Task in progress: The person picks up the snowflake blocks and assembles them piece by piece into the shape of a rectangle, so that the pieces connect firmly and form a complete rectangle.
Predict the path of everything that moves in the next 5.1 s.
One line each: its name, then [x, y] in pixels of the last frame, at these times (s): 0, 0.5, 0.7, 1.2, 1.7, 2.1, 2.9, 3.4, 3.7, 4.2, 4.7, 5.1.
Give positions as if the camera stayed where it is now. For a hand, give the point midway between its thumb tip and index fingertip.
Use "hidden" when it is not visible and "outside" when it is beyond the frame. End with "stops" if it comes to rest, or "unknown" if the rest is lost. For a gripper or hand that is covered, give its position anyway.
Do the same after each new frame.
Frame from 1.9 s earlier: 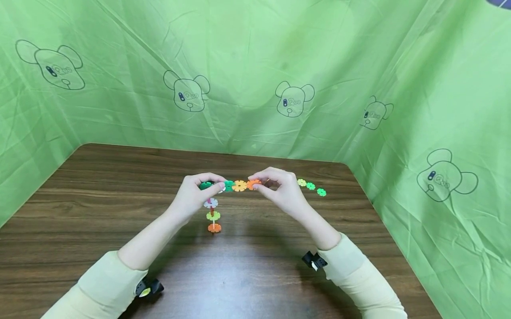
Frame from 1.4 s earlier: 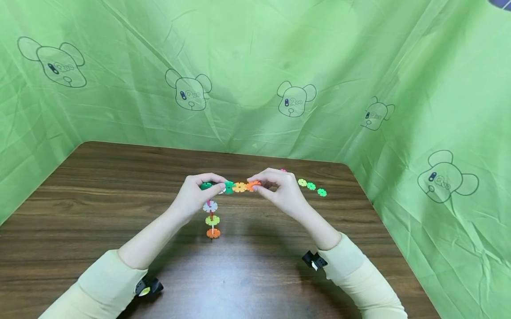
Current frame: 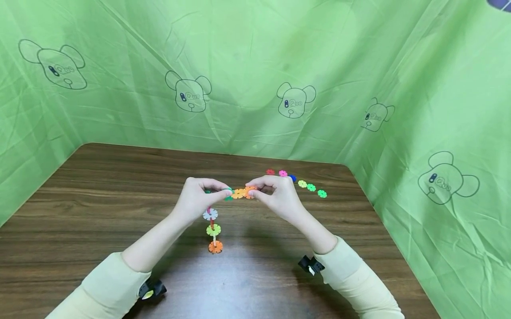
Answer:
multicolored snowflake block assembly: [211, 210] [211, 212] [212, 212] [214, 214] [219, 218] [220, 223] [219, 227] [219, 229] [221, 230] [222, 229] [225, 227] [227, 227]
orange snowflake block: [250, 192] [250, 194] [250, 194] [250, 190] [246, 186] [238, 186] [221, 188] [216, 191] stops
green snowflake block: [323, 193] [323, 193] [323, 193] [323, 193] [323, 193] [323, 193] [323, 193] [323, 193] [323, 193] [321, 192] [319, 191] [313, 183]
left hand: [229, 193] [229, 195] [230, 195] [231, 194] [237, 193] [234, 190] [217, 190] [214, 194] [213, 197] stops
right hand: [246, 191] [246, 194] [245, 194] [244, 190] [244, 183] [254, 179] [305, 182] [322, 188] [323, 191] [322, 192] [320, 191] [313, 182]

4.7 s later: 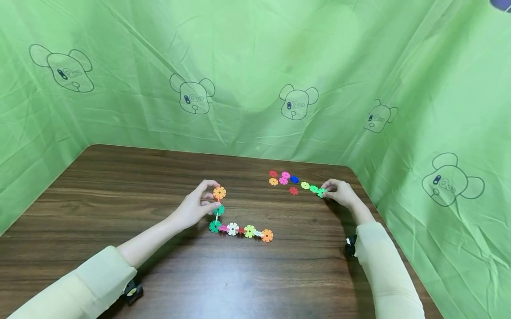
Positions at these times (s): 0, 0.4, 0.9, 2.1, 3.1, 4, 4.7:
multicolored snowflake block assembly: [228, 228] [230, 228] [233, 226] stops
green snowflake block: [321, 192] [315, 183] [298, 174] [249, 189] [235, 198] stops
right hand: [323, 192] [315, 183] [297, 174] [248, 186] [232, 195] [232, 196] [253, 190]

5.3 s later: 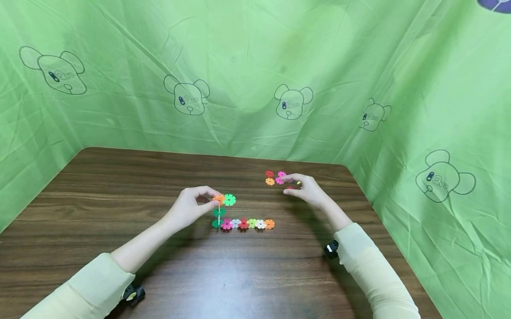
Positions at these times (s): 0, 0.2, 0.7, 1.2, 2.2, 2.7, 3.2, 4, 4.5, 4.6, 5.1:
red snowflake block: [290, 190] [290, 190] [290, 190] [289, 189] [284, 183] [269, 181] [254, 189] [240, 198] stops
right hand: [282, 186] [287, 187] [289, 190] [290, 190] [284, 183] [271, 181] [254, 190] [239, 201] stops

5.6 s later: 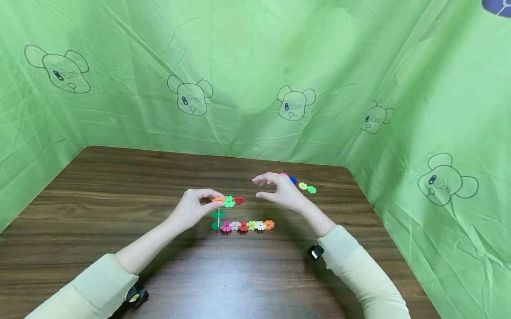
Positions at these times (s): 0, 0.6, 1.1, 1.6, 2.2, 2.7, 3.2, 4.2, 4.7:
light orange snowflake block: [271, 182] [271, 182] [271, 182] [272, 183] [273, 185] [276, 183] [275, 180] [261, 190] [251, 201]
right hand: [253, 190] [266, 181] [268, 183] [271, 184] [272, 186] [275, 181] [274, 178] [260, 189] [249, 200]

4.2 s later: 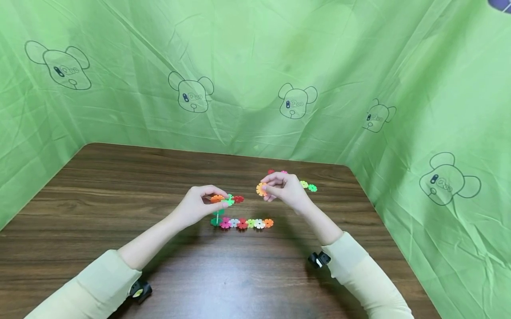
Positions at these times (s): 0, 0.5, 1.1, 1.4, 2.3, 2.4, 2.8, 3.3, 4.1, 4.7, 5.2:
light orange snowflake block: [262, 189] [251, 200] [246, 202] [246, 203] [243, 206] stops
right hand: [260, 187] [249, 198] [245, 200] [243, 201] [241, 204] [241, 203] [248, 199] [270, 186] [282, 184] [280, 188] [281, 189]

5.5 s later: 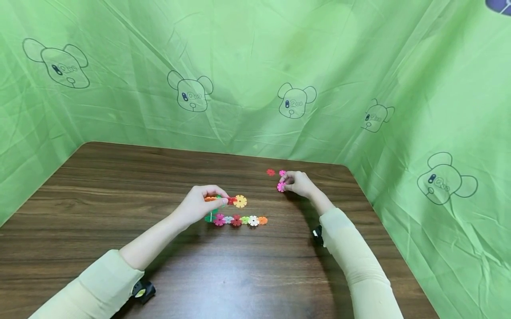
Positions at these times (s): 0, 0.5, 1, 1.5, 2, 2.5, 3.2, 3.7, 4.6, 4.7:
pink snowflake block: [281, 187] [278, 179] [268, 182] [257, 191] [249, 197] [246, 198] stops
right hand: [281, 186] [278, 178] [267, 181] [256, 192] [247, 198] [245, 200] [245, 201] [244, 203] [258, 190] [262, 187]

